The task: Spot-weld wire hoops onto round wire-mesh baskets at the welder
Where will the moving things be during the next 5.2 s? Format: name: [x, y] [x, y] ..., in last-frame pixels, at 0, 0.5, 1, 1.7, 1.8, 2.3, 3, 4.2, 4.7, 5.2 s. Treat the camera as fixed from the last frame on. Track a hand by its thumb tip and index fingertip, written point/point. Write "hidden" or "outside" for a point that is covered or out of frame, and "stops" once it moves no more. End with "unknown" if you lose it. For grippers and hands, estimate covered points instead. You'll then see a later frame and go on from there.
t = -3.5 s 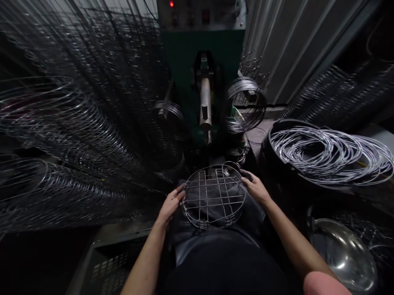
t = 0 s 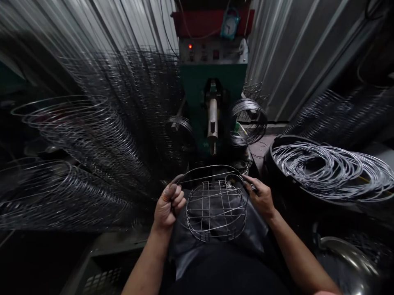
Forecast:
wire hoop with crossbars: [212, 191] [216, 204] [216, 207] [216, 207] [216, 206] [216, 206] hidden hidden hidden hidden
left hand: [174, 186]/[179, 180] [192, 194]/[189, 185] [190, 198]/[190, 191] [191, 206]/[189, 193] [193, 211]/[189, 192] [196, 227]/[188, 193] unknown
right hand: [245, 183]/[241, 175] [241, 189]/[237, 184] [240, 193]/[237, 187] [241, 197]/[238, 189] [241, 197]/[238, 189] [240, 198]/[238, 190] [318, 180]/[327, 182] [349, 176]/[351, 178] unknown

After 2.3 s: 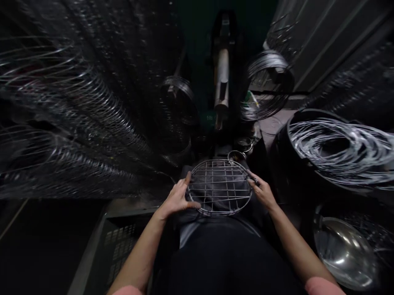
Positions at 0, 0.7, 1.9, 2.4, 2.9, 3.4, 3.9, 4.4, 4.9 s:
plain wire hoop: hidden hidden hidden hidden hidden outside [235, 167] [212, 186] [218, 187]
right hand: [246, 180]/[244, 171] [335, 164]/[344, 167] [376, 163]/[376, 165] unknown

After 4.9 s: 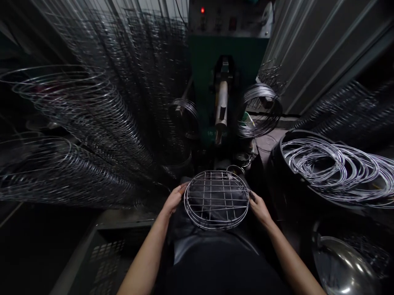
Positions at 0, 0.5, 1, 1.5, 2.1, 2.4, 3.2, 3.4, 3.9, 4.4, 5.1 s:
round wire-mesh basket: [217, 201] [217, 200] [216, 199] [217, 199] [216, 199] [215, 199] [216, 199] [216, 200] [216, 199] [215, 201] [214, 211]
left hand: [189, 185]/[192, 183] [192, 190]/[193, 185] [193, 190]/[193, 186] [192, 192]/[192, 188] [188, 205]/[191, 195] [190, 215]/[191, 193] [191, 216]/[190, 191] [193, 219]/[192, 192] [195, 222]/[190, 195] [209, 169]/[210, 159] [223, 191]/[225, 182]
right hand: [246, 194]/[241, 189] [246, 197]/[242, 190] [246, 203]/[243, 194] [246, 204]/[243, 194] [247, 207]/[244, 197] [246, 199]/[244, 201] [244, 197]/[241, 191] [244, 199]/[242, 192] [245, 203]/[243, 194] [252, 186]/[250, 182] [260, 190]/[259, 187]

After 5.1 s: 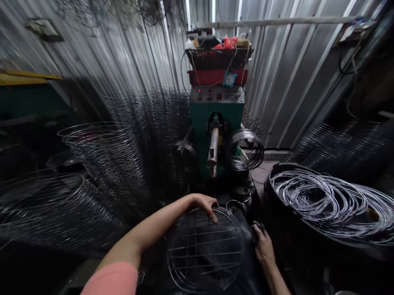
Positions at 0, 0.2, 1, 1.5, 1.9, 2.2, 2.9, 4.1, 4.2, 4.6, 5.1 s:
round wire-mesh basket: [205, 249] [194, 248] [197, 207] [200, 198] [204, 199] [206, 196] [206, 192] [207, 180] [205, 180] [207, 178] [207, 196]
left hand: [215, 224]/[218, 216] [200, 233]/[208, 203] [199, 216]/[197, 185] [203, 205]/[203, 182] [207, 206]/[208, 183] [208, 204]/[207, 182] [207, 196]/[206, 175] [207, 185]/[203, 165] [202, 189]/[197, 166] [200, 193]/[190, 175] [203, 208]/[203, 186]
right hand: [254, 224]/[254, 221] [248, 227]/[248, 223] [236, 242]/[234, 237] [224, 217]/[223, 212] [216, 201]/[212, 198] [215, 205]/[210, 199] [214, 195]/[209, 193] [241, 216]/[240, 214] [245, 212]/[244, 210] [239, 226]/[240, 221] [215, 207]/[213, 210]

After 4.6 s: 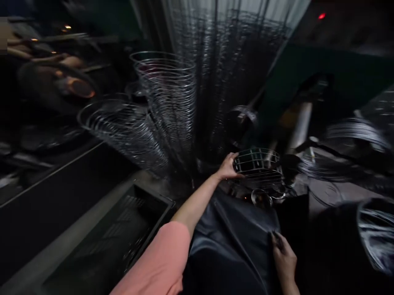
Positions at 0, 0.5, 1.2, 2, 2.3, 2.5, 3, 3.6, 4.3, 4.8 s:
round wire-mesh basket: [257, 168] [254, 191] [259, 189] [260, 182] [259, 172] [260, 173] [255, 169] [259, 195] [257, 191] [259, 186]
left hand: [242, 179]/[238, 154] [243, 200]/[252, 177] [248, 192]/[257, 170] [255, 180]/[260, 159] [257, 172]/[258, 152] [256, 173]/[257, 151] [240, 175]/[236, 152] [245, 202]/[254, 178] [244, 195]/[253, 172] [251, 188]/[257, 165]
right hand: [273, 236]/[275, 231] [260, 209]/[255, 209] [264, 201]/[254, 193] [269, 189]/[270, 180] [278, 220]/[274, 215] [279, 229]/[280, 224] [276, 233]/[276, 228] [265, 205]/[258, 196] [262, 204]/[254, 193] [263, 192]/[258, 185]

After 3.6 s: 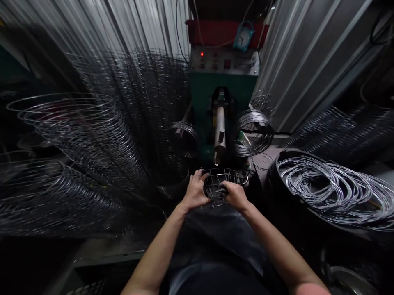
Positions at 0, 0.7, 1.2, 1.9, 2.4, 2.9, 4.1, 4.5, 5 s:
round wire-mesh basket: [219, 187] [217, 184] [217, 179] [213, 167] [214, 166] [209, 174] [211, 184] stops
left hand: [210, 199]/[209, 175] [209, 194]/[208, 170] [212, 184]/[209, 163] [210, 171]/[204, 153] [206, 183]/[192, 158] [202, 187]/[188, 167] [208, 193]/[209, 170] [209, 192]/[210, 170] [210, 188]/[211, 166]
right hand: [225, 192]/[218, 188] [224, 192]/[215, 188] [222, 182]/[216, 178] [242, 192]/[243, 192] [249, 197]/[248, 195] unknown

